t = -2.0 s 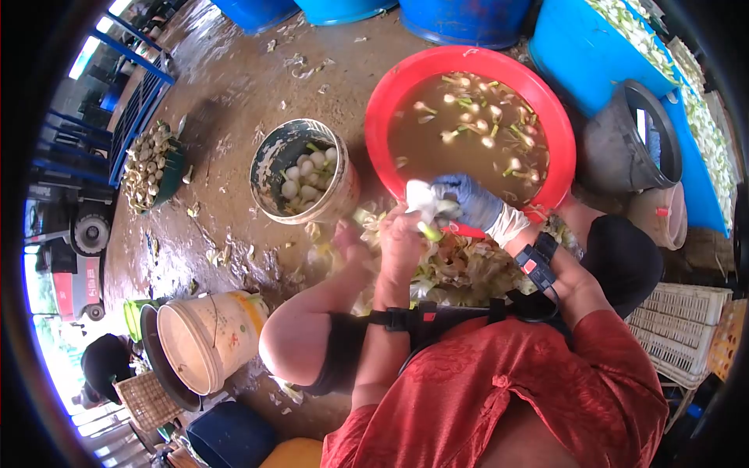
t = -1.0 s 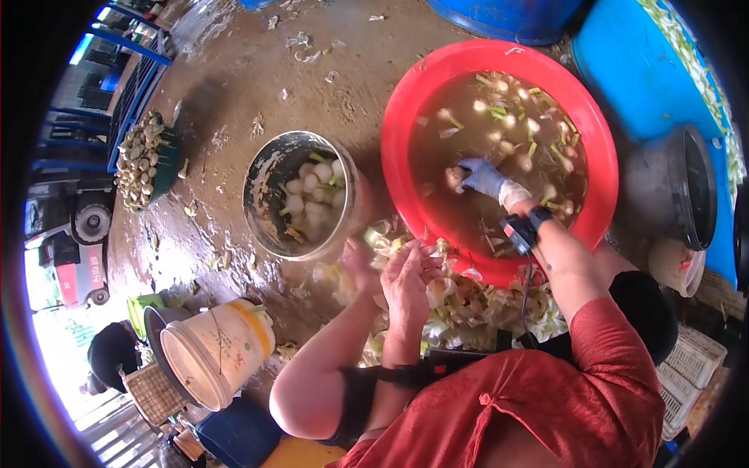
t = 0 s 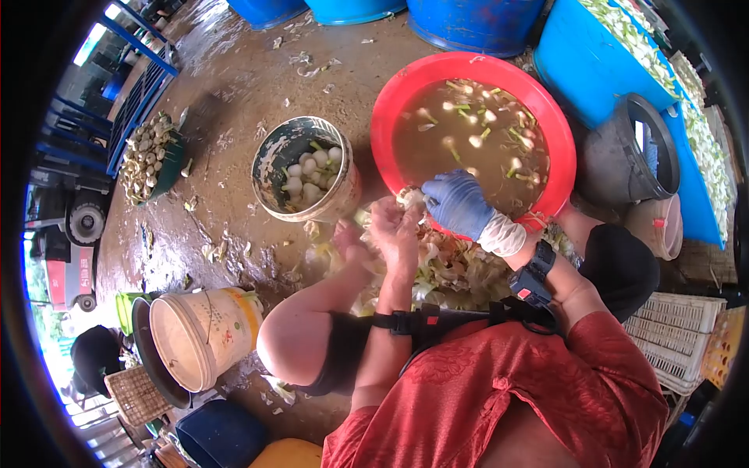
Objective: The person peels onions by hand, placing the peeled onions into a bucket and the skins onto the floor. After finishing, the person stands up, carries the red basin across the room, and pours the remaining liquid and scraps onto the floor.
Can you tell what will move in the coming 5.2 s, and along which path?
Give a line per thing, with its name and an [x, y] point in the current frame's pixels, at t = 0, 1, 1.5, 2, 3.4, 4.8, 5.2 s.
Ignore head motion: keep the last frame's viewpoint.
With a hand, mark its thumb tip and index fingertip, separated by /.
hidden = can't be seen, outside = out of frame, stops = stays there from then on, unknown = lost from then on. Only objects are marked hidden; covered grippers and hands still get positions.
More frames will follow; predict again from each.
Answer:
white onion with green stem: [411, 202] [416, 211] [423, 210] [404, 228] hidden hidden hidden
white onion with green stem: [448, 143] [448, 143] [448, 143] [448, 143] [406, 197] [428, 217] [416, 226]
left hand: [415, 205]/[399, 200] [418, 204]/[420, 196] [418, 210]/[425, 200] [387, 214]/[402, 209] [412, 204]/[397, 187] [437, 223]/[432, 205] [421, 212]/[425, 213]
right hand: [427, 201]/[431, 194] [433, 209]/[429, 201] [438, 209]/[437, 209] [477, 156]/[461, 152] [422, 197]/[420, 185] [438, 230]/[429, 224] [454, 178]/[441, 176]

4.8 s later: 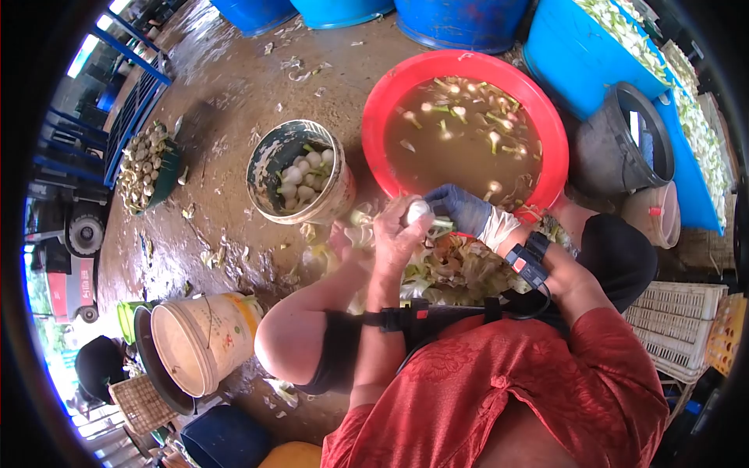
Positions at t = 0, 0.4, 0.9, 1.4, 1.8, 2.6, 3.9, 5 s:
white onion with green stem: [419, 213] [408, 222] [277, 179] [277, 179] [277, 179] [277, 179] [277, 179] hidden
white onion with green stem: [494, 187] [494, 187] [494, 187] [415, 171] [402, 184] [404, 203] [432, 212] hidden
white onion with long green stem: hidden hidden hidden [497, 182] [497, 182] [497, 182] [497, 182] [450, 176]
left hand: [426, 217]/[421, 200] [410, 208]/[414, 209] [360, 192]/[376, 191] [402, 190]/[404, 188] [412, 195]/[400, 183] [403, 207]/[402, 191] [424, 205]/[429, 204] [404, 189]/[406, 187]
right hand: [428, 225]/[419, 219] [441, 173]/[428, 171] [446, 185]/[429, 168] [433, 196]/[426, 184] [425, 188]/[419, 173] [451, 193]/[454, 193] [438, 224]/[435, 213] [449, 191]/[444, 180]

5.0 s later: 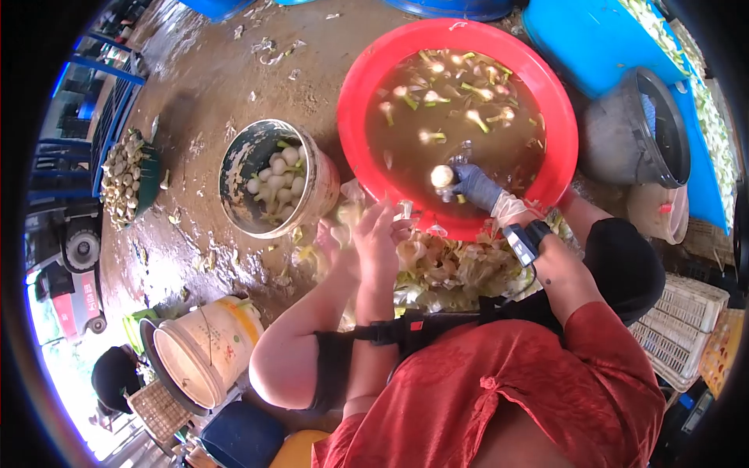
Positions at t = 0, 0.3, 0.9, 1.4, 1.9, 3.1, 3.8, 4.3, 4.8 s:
white onion with long green stem: [442, 177] [393, 208] [381, 233] [389, 235] [388, 251] [393, 245] [401, 239] [398, 241] [393, 239]
left hand: [387, 207]/[389, 201] [388, 213]/[391, 199] [388, 230]/[374, 211] [395, 234]/[383, 220] [377, 245]/[381, 222] [394, 241]/[387, 214] [412, 238]/[404, 214] [395, 234]/[398, 215] [378, 229]/[383, 210]
right hand: [442, 193]/[436, 178] [406, 213]/[400, 194] [405, 215]/[401, 204] [407, 213]/[410, 209] [439, 194]/[435, 191] [444, 189]/[434, 184] [419, 224]/[417, 218] [419, 231]/[415, 219] [417, 236]/[415, 213]

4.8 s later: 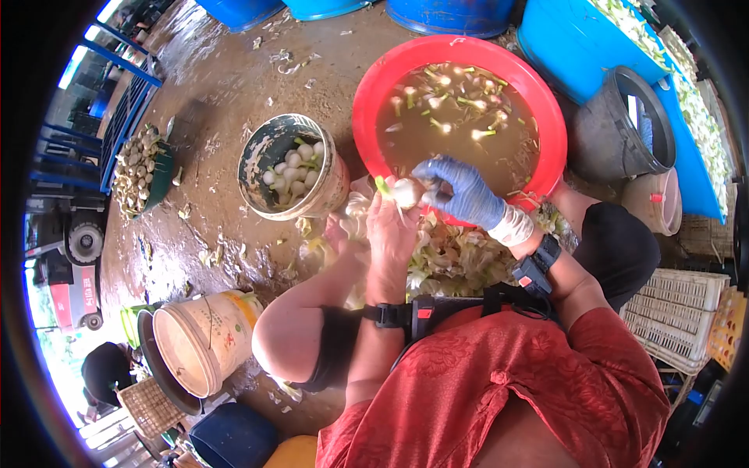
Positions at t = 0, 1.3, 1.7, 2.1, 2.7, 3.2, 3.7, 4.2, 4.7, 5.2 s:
white onion with long green stem: [404, 193] [400, 201] [400, 204] [401, 204] [403, 209] [392, 209] [395, 213] [397, 218] [334, 198] [272, 160]
left hand: [389, 194]/[394, 179] [376, 193]/[386, 183] [381, 194]/[391, 189] [385, 191]/[395, 184] [384, 196]/[396, 186] [370, 201]/[385, 193] [372, 197]/[393, 186] [378, 195]/[397, 183] [318, 198]/[340, 183] [380, 179]/[391, 179]
right hand: [424, 195]/[422, 175] [417, 208]/[405, 184] [418, 209]/[420, 202] [413, 209]/[414, 200] [417, 214]/[413, 202] [429, 202]/[427, 190] [425, 210]/[422, 205] [418, 217]/[414, 208] [430, 247]/[420, 244] [478, 138]/[474, 119]

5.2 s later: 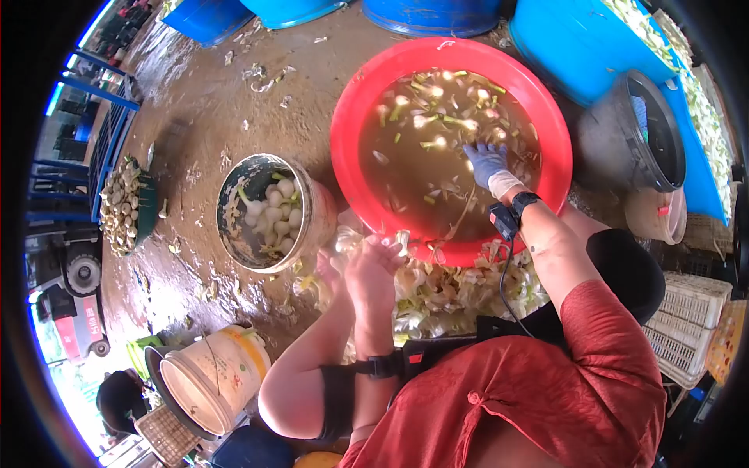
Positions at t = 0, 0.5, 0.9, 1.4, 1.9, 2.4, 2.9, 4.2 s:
white onion with green stem: hidden [390, 230] [374, 263] [385, 267] [385, 262] [384, 265] [383, 278] [276, 241]
left hand: [364, 242]/[377, 239] [369, 242]/[384, 241] [379, 268]/[367, 253] [393, 279]/[375, 264] [371, 264]/[391, 256] [389, 266]/[384, 258] [391, 282]/[376, 256] [303, 269]/[311, 264]
right hand: [473, 161]/[468, 139] [408, 234]/[402, 218] [402, 233]/[406, 233] [394, 254]/[398, 249] [399, 261]/[398, 253] [406, 250]/[405, 234] [419, 260]/[417, 242] [423, 272]/[420, 260]

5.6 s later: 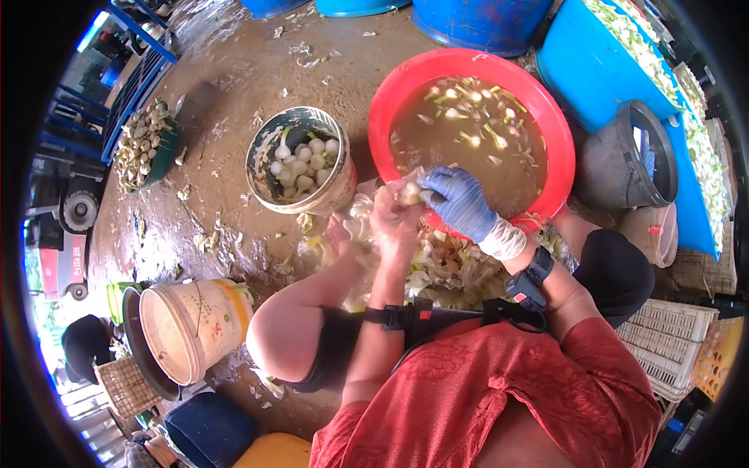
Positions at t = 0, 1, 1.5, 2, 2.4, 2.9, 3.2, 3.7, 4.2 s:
white onion with green stem: [411, 193] [424, 191] [425, 207] [434, 212] [428, 204] [431, 208] [430, 213] hidden hidden
left hand: [421, 204]/[408, 184] [414, 198]/[414, 180] [431, 206]/[424, 193] [421, 218]/[427, 195] [430, 211]/[423, 185] [424, 200]/[422, 182] [436, 216]/[434, 200] [370, 186]/[386, 188] [409, 183]/[413, 182]
right hand: [428, 192]/[425, 182] [440, 199]/[432, 189] [436, 208]/[437, 206] [450, 195]/[450, 200] [444, 210]/[440, 205] [444, 223]/[438, 210] [480, 173]/[481, 155] [440, 173]/[444, 179] [453, 159]/[448, 154]

